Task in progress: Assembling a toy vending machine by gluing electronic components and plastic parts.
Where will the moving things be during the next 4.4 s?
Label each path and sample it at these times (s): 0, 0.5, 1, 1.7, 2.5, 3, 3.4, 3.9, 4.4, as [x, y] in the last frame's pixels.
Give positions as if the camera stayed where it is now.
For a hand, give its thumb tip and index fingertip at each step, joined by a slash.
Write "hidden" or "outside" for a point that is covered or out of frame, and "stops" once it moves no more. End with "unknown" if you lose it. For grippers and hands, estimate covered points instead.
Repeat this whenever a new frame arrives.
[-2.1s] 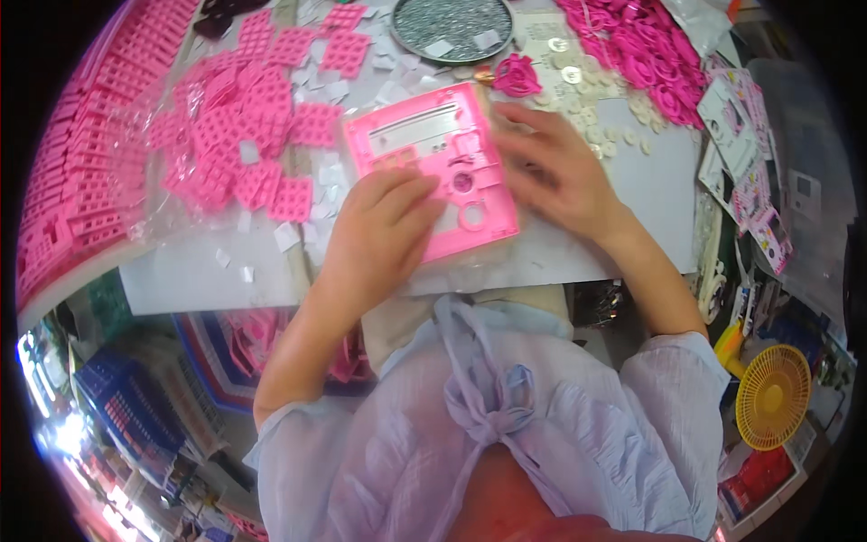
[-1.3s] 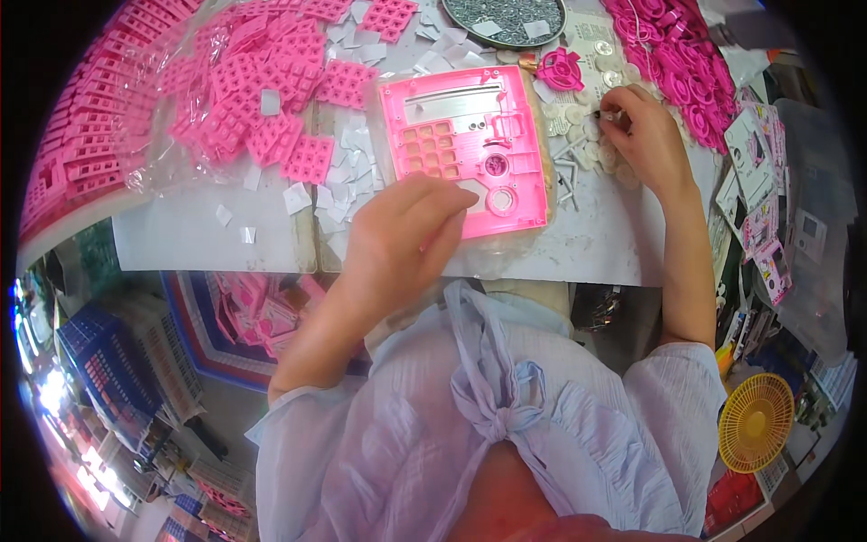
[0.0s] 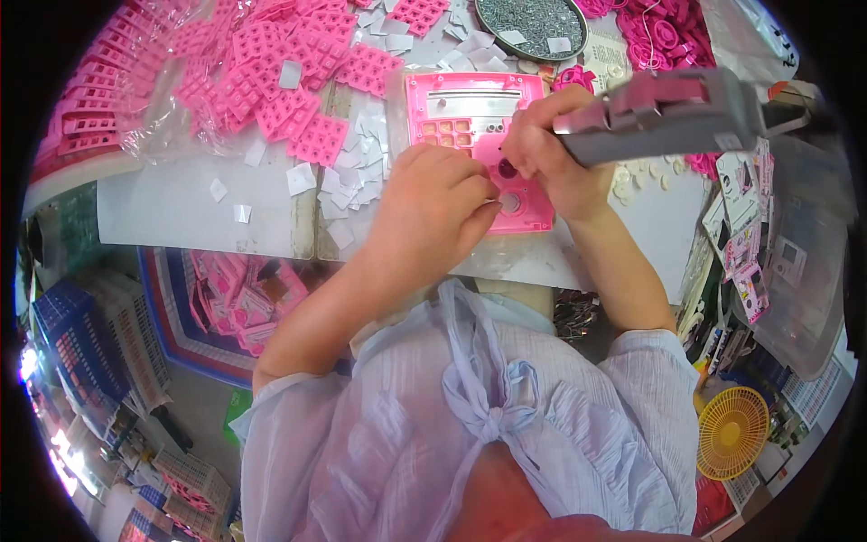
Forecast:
gray electric screwdriver: [657, 119] [751, 109] [747, 88] [738, 53] [738, 53] [748, 68] [758, 82] [771, 104] [765, 142]
small white plastic disc: hidden hidden hidden [511, 225] hidden hidden [507, 166] hidden hidden
left hand: [486, 211]/[490, 197] [455, 201]/[467, 190] [471, 201]/[484, 191] [498, 239]/[513, 247] [476, 204]/[481, 171] [477, 201]/[482, 170] [473, 208]/[481, 172] [566, 132]/[569, 95] [531, 137]/[525, 140]
right hand: [539, 124]/[551, 126] [691, 101]/[708, 62] [584, 124]/[589, 109] [517, 245]/[515, 218] [517, 162]/[517, 150] [518, 161]/[521, 142] [560, 152]/[579, 134] [776, 97]/[740, 20] [788, 160]/[780, 69]

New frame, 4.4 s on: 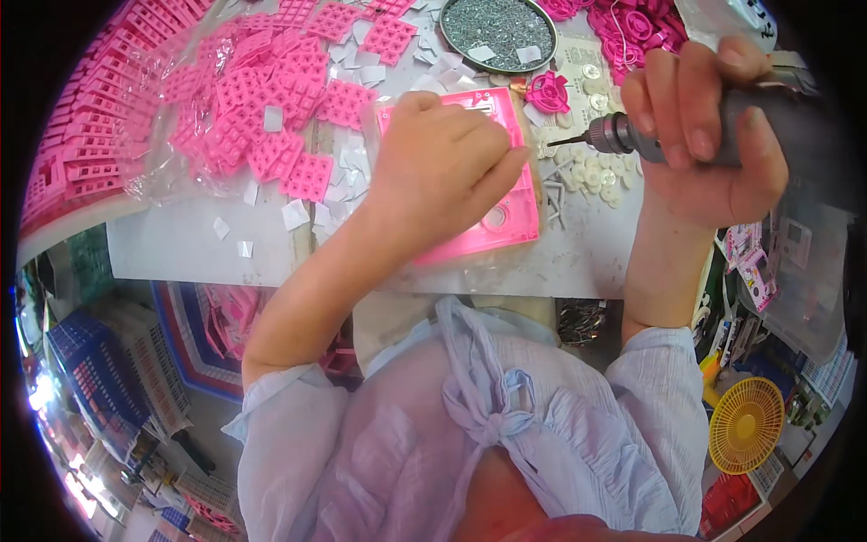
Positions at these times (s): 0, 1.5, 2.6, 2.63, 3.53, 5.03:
gray electric screwdriver: [725, 131] [625, 174] outside stops
pink keypad button grid: hidden hidden [425, 151] [431, 155] hidden [430, 173]
brown and green circuit board with wires: hidden hidden outside outside outside [319, 172]
left hand: [502, 156]/[496, 159] [486, 220]/[480, 197] [377, 191]/[382, 171] [367, 203]/[375, 180] [325, 96]/[328, 83] [317, 179]/[332, 142]
right hand: [762, 144]/[735, 40] [506, 173]/[534, 163] [411, 192]/[416, 141] [422, 192]/[428, 150] [440, 283]/[412, 183] [482, 170]/[474, 148]

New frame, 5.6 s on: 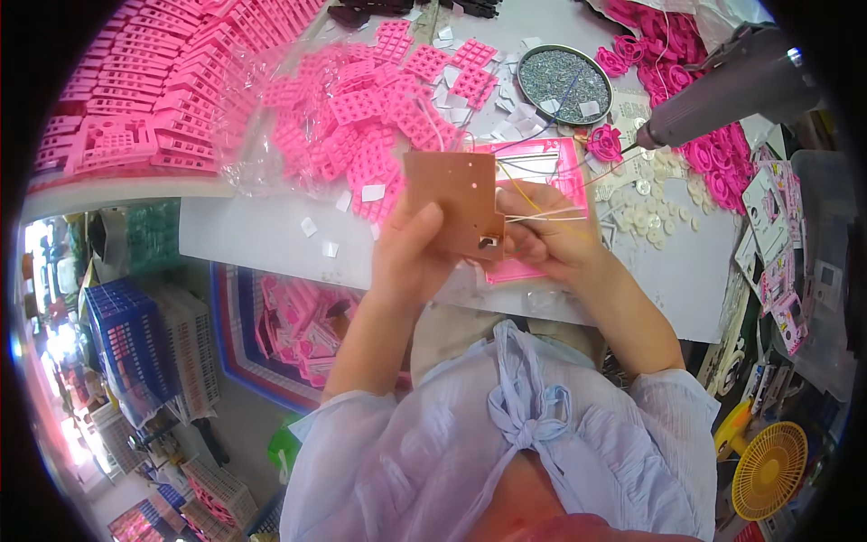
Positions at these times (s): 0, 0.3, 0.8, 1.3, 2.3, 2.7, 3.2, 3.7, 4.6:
gray electric screwdriver: [729, 92] [729, 92] [729, 92] [729, 92] [729, 92] [729, 92] [702, 60] [709, 102] [665, 182]
brown and green circuit board with wires: [455, 203] [436, 217] [525, 287] [532, 223] [506, 196] [512, 205] stops
left hand: [421, 203]/[449, 164] [429, 236]/[428, 210] [501, 302]/[512, 275] [507, 321]/[512, 270] [518, 286]/[510, 226] [544, 151]/[535, 144] [561, 72]/[555, 69] [570, 117]/[569, 113] [508, 225]/[509, 222]
right hand: [505, 200]/[483, 193] [634, 269]/[632, 233] [544, 328]/[517, 260] [529, 226]/[510, 179] [527, 255]/[509, 209] unknown

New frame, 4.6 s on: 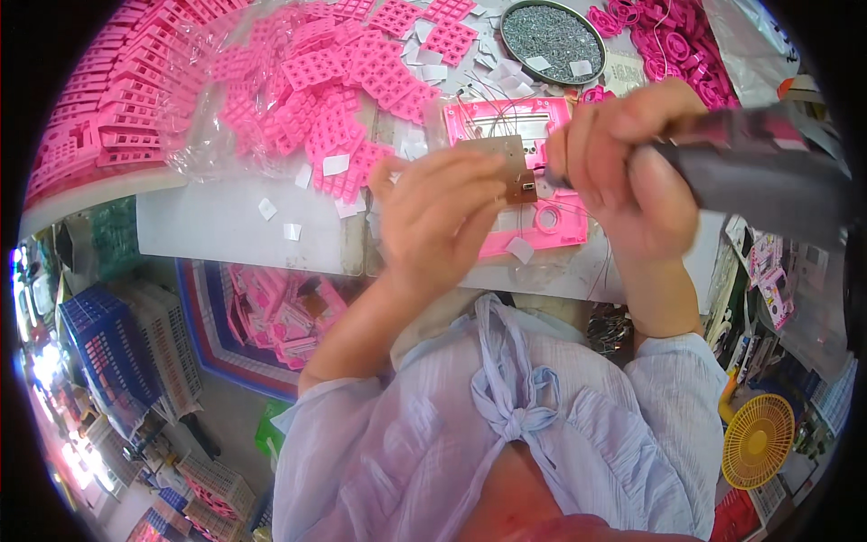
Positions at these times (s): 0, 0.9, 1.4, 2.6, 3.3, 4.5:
gray electric screwdriver: [718, 173] [685, 144] [640, 165] [739, 165] [712, 112] [702, 192]
left hand: [493, 195]/[497, 193] [498, 191]/[498, 185] [428, 176]/[441, 155] [540, 30]/[538, 30] [562, 42]/[561, 40] [506, 204]/[501, 184]
right hand: [649, 164]/[625, 126] [628, 156]/[584, 114] [538, 186]/[532, 164] [666, 161]/[637, 101] [668, 95]/[645, 71] [629, 182]/[621, 136]

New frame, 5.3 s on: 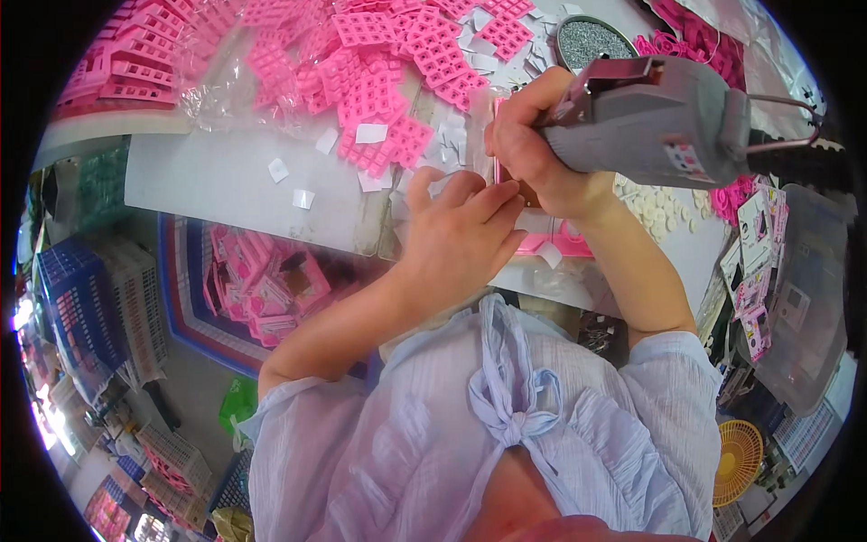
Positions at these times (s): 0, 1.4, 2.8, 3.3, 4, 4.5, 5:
gray electric screwdriver: [637, 125] [678, 151] [622, 118] [691, 115] [639, 76] [660, 101] [736, 188]
left hand: [513, 235]/[516, 207] [499, 186]/[488, 139] [500, 185]/[489, 134] [494, 182]/[487, 137] [495, 179]/[486, 134] [498, 184]/[487, 139] [524, 191]/[521, 174]
right hand: [507, 124]/[512, 110] [541, 135]/[536, 109] [512, 111]/[517, 90] [608, 103]/[584, 74] [533, 90]/[523, 76] [555, 103]/[542, 82] [707, 197]/[687, 140]

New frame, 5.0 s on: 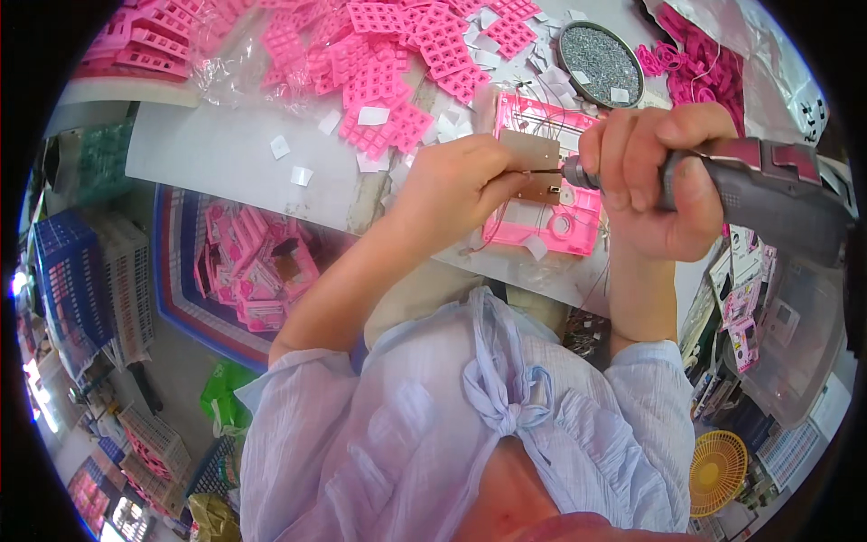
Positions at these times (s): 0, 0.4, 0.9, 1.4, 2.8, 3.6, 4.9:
gray electric screwdriver: [725, 187] [728, 215] [722, 234] [666, 117] hidden [778, 141] hidden
left hand: [517, 180]/[515, 164] [496, 175]/[503, 175] [511, 199]/[517, 191] [515, 227]/[511, 187] [514, 199]/[519, 191] [513, 211]/[515, 196] [499, 211]/[505, 207]
right hand: [689, 176]/[669, 122] [710, 218]/[683, 160] [674, 222]/[649, 165] [568, 98]/[565, 79] [540, 206]/[528, 167] [539, 201]/[541, 191] [542, 206]/[539, 197]

